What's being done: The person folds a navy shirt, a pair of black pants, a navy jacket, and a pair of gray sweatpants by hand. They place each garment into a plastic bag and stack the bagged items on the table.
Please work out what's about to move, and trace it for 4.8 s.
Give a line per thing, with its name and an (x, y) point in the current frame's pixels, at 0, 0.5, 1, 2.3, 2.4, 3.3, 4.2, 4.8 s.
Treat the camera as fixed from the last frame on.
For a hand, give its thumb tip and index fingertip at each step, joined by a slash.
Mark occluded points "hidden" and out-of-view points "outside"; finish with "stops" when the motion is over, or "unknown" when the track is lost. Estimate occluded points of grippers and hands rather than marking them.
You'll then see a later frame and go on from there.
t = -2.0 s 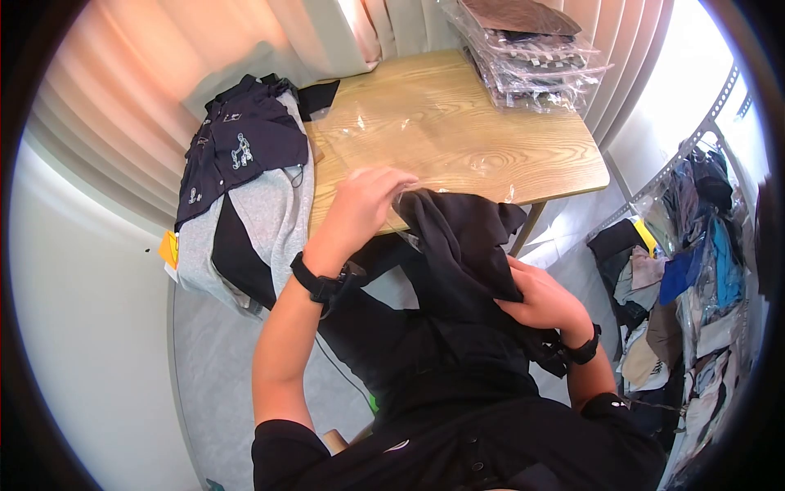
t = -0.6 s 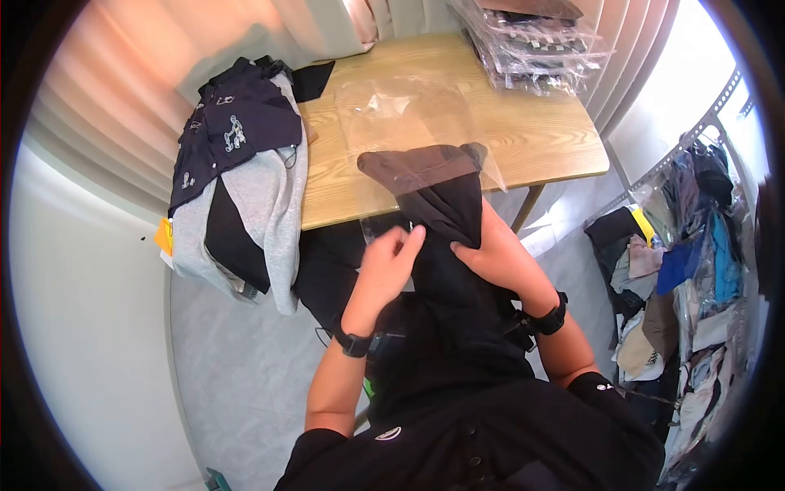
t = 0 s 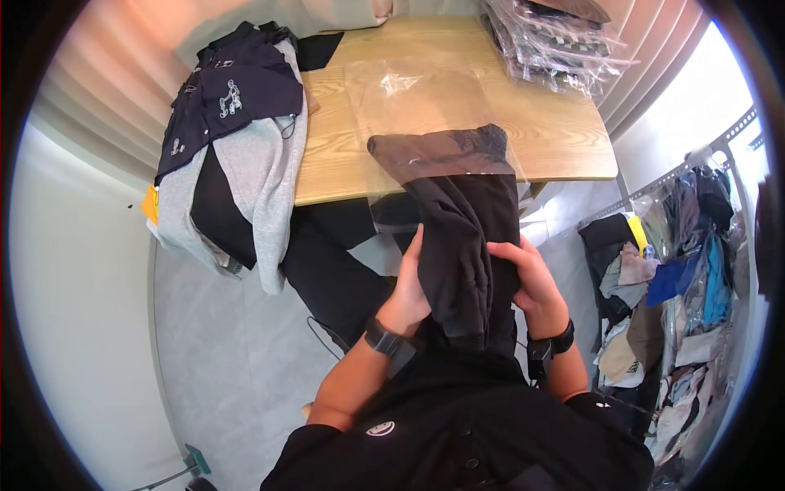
folded black pants: (456, 221) (450, 228) (447, 231) (425, 122) (424, 116) (420, 117) (420, 101) (419, 113)
clear plastic bag: (429, 125) (429, 125) (429, 125) (419, 105) (419, 102) (421, 110) (423, 108) (425, 117)
left hand: (426, 225)/(464, 224) (430, 255)/(455, 256) (428, 251)/(438, 229) (460, 201)/(449, 165) (460, 205)/(446, 163) (445, 215)/(439, 194) (444, 211)/(448, 175) (437, 213)/(442, 169)
right hand: (494, 241)/(483, 221) (470, 252)/(486, 206) (540, 238)/(494, 238) (478, 160)/(478, 155) (470, 149)/(470, 144) (437, 170)/(445, 139) (425, 140)/(442, 117) (465, 191)/(450, 183)

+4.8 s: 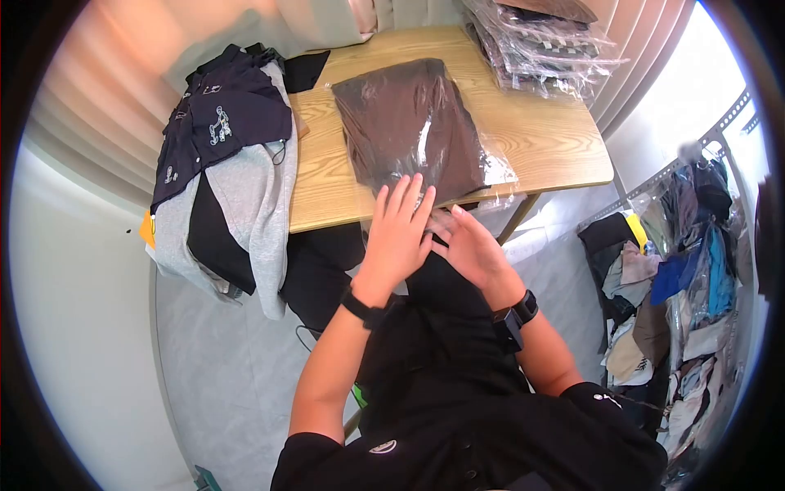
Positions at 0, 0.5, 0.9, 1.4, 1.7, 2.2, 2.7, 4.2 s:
folded black pants: (408, 133) (441, 178) (553, 31) outside stops
clear plastic bag: (413, 137) (449, 186) (557, 29) outside stops
navy embroidered shirt: (222, 115) (222, 115) (222, 115) (222, 115) (222, 115) (222, 115) (222, 115) (337, 178)
left hand: (433, 234)/(434, 189) (417, 271)/(417, 242) (371, 172)/(362, 158) (388, 176)/(381, 164) (389, 180)/(383, 169) (297, 144)/(284, 132) (278, 131)/(269, 136) (375, 247)/(346, 206)
right hand: (459, 210)/(443, 203) (524, 209)/(507, 206) (665, 99)/(633, 66) (560, 12)/(555, 13) (561, 20)/(562, 11) (531, 157)/(528, 160) (471, 180)/(470, 172) (434, 62)/(425, 65)

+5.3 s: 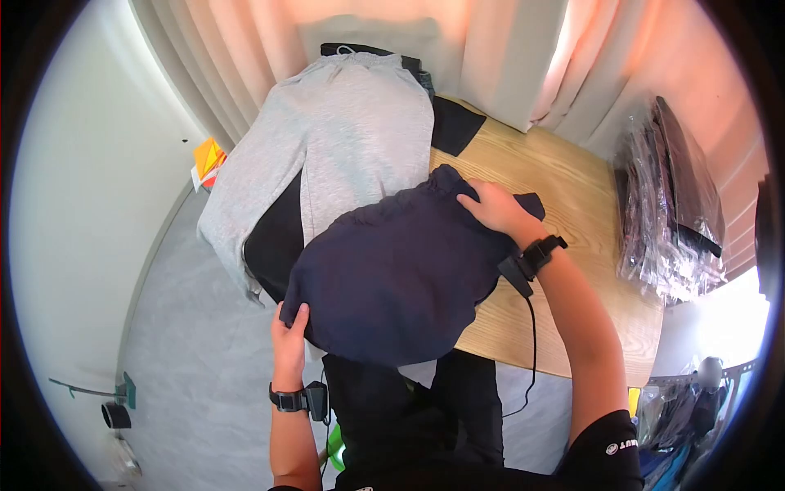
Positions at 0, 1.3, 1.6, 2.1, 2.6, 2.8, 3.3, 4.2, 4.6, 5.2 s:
navy embroidered shirt: (399, 270) (477, 253) (484, 252) (496, 264) (454, 260) (445, 263) (462, 263) (499, 276) stops
left hand: (307, 303)/(307, 295) (397, 316)/(377, 306) (392, 322)/(381, 310) (397, 338)/(391, 334) (396, 342)/(392, 334) (385, 336)/(370, 316) (429, 321)/(408, 288) (470, 363)/(475, 339) (472, 333)/(486, 314) (467, 331)/(477, 311)
right hand: (463, 197)/(469, 186) (601, 281)/(588, 277) (587, 254)/(578, 249) (602, 284)/(599, 274) (460, 299)/(448, 256) (464, 312)/(449, 281) (514, 322)/(503, 299) (573, 320)/(585, 298) (499, 368)/(509, 348) (493, 367)/(491, 358)

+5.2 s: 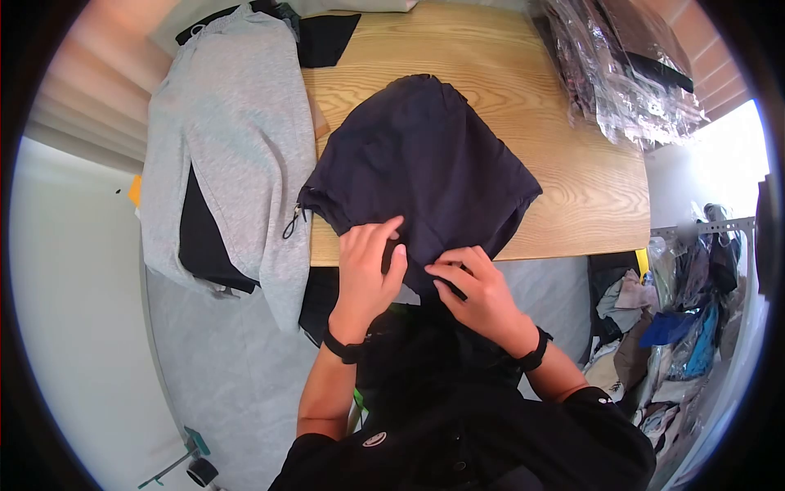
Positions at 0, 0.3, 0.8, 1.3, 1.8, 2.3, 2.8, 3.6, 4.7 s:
navy embroidered shirt: (420, 178) (420, 176) (421, 183) (431, 182) (440, 196) (443, 196) (437, 191) (436, 145) (436, 145)
left hand: (403, 247)/(405, 222) (410, 249)/(402, 218) (420, 253)/(414, 222) (426, 284)/(421, 246) (463, 97)/(441, 88) (467, 101)/(443, 97) (441, 99)/(426, 84) (421, 204)/(410, 163) (437, 206)/(419, 166)
right hand: (450, 278)/(440, 269) (439, 292)/(431, 278) (530, 205)/(542, 177) (494, 269)/(501, 224) (496, 273)/(492, 236) (495, 271)/(495, 236) (497, 277)/(506, 228) (729, 262)/(734, 252) (691, 374)/(704, 367)

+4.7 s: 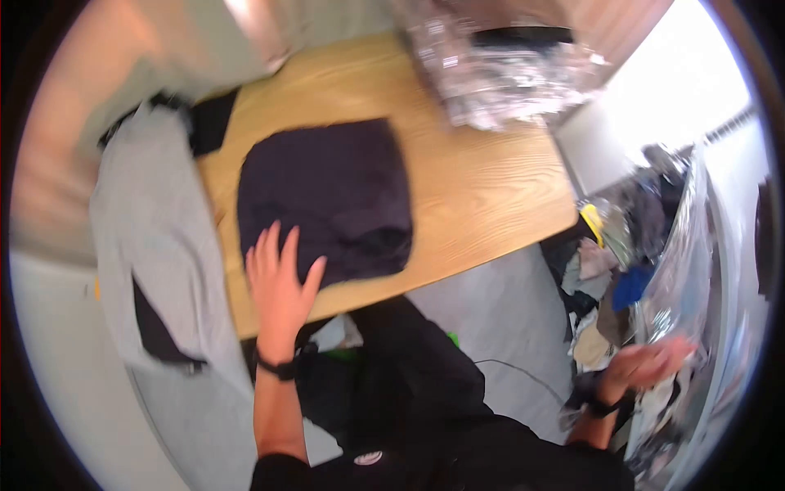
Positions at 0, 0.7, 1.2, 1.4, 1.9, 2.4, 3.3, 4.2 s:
navy embroidered shirt: (326, 199) (326, 199) (360, 198) (355, 207) (350, 271) (328, 319) (336, 351) (415, 318)
clear plastic bag: (677, 264) (343, 152) (370, 189) stops
left hand: (321, 260)/(295, 230) (310, 346)/(282, 302) (307, 340)/(321, 305) (303, 335)/(317, 303) (326, 350)/(312, 322) (329, 392)/(302, 350) (320, 468)/(334, 442) (353, 244)/(349, 241)
right hand: (660, 341)/(673, 332) (338, 292)/(318, 297) (382, 118)/(384, 93) (387, 156)/(388, 126) (425, 283)/(419, 263) (386, 344)/(366, 288) (364, 406)/(334, 349) (452, 383)/(424, 324)

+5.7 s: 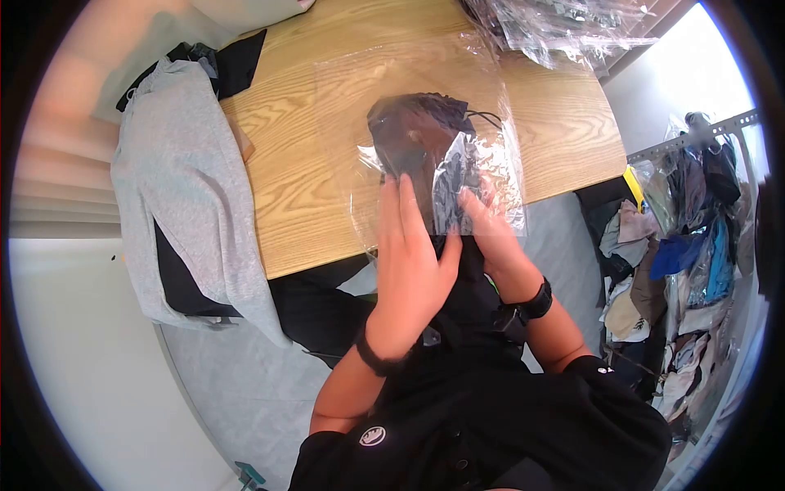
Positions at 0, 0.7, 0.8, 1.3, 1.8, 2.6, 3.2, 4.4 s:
navy embroidered shirt: (427, 184) (425, 183) (419, 183) (419, 182) (408, 184) (409, 192) (402, 189) (411, 151)
left hand: (456, 228)/(405, 176) (370, 198)/(340, 148) (371, 203)/(343, 150) (384, 204)/(350, 164) (375, 254)/(328, 230) (424, 285)/(412, 260) (403, 252)/(405, 243) (453, 260)/(449, 253)
right hand: (460, 185)/(469, 160) (481, 181)/(498, 136) (479, 181)/(504, 132) (442, 205)/(432, 168) (390, 194)/(352, 153) (399, 170)/(378, 140) (487, 306)/(479, 298) (463, 174)/(451, 170)

